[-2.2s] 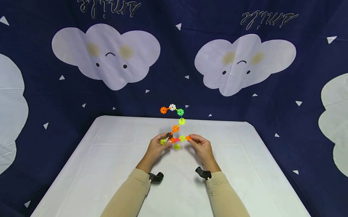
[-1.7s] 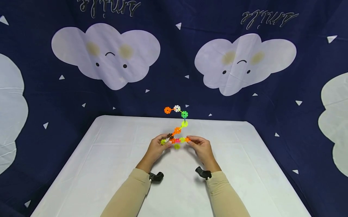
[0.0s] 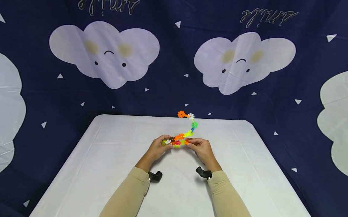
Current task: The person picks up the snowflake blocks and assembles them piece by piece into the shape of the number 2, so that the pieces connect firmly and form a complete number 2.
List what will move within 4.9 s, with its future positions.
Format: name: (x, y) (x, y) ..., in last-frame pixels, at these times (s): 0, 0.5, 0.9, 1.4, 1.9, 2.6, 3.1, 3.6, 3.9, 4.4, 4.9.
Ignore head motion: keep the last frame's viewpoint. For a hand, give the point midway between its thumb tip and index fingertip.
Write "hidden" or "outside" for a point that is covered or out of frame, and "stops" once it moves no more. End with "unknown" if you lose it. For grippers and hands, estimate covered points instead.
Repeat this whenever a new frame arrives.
multicolored snowflake block number 2 assembly: (181, 136) (177, 130) (172, 125) (168, 124) (169, 123) (170, 124) (174, 126) (174, 126) (175, 126) (176, 128) (177, 131)
orange snowflake block: (186, 142) (186, 139) (183, 133) (180, 130) (181, 130) (182, 131) (184, 135) (185, 136) (185, 136) (184, 138) (184, 140)
yellow-green snowflake block: (177, 146) (177, 146) (177, 146) (175, 146) (177, 148) (184, 145) (192, 135) (190, 135) (190, 136) (188, 138) (188, 139)
left hand: (172, 142) (170, 138) (167, 135) (165, 133) (165, 134) (165, 134) (168, 136) stops
right hand: (188, 143) (188, 139) (179, 145) (175, 148) (176, 149) (182, 145) (193, 136) (191, 137) (191, 137) (190, 139) (190, 140)

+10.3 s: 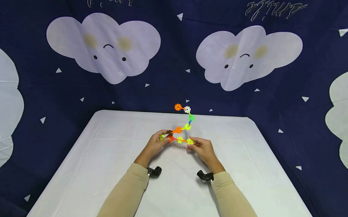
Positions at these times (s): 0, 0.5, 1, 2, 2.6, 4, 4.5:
multicolored snowflake block number 2 assembly: (178, 130) (178, 130) (168, 120) (167, 120) (169, 121) (175, 126) (176, 127)
orange snowflake block: (185, 141) (184, 141) (178, 129) (178, 128) (179, 129) (183, 135) (183, 138)
yellow-green snowflake block: (190, 142) (189, 142) (182, 129) (182, 127) (183, 129) (187, 135) (188, 138)
white snowflake block: hidden hidden hidden hidden (186, 140) (192, 136) (191, 139)
left hand: (170, 136) (170, 136) (162, 129) (161, 129) (162, 130) (166, 133) (168, 134)
right hand: (190, 142) (189, 143) (187, 141) (164, 149) (186, 141) (194, 137) (194, 140)

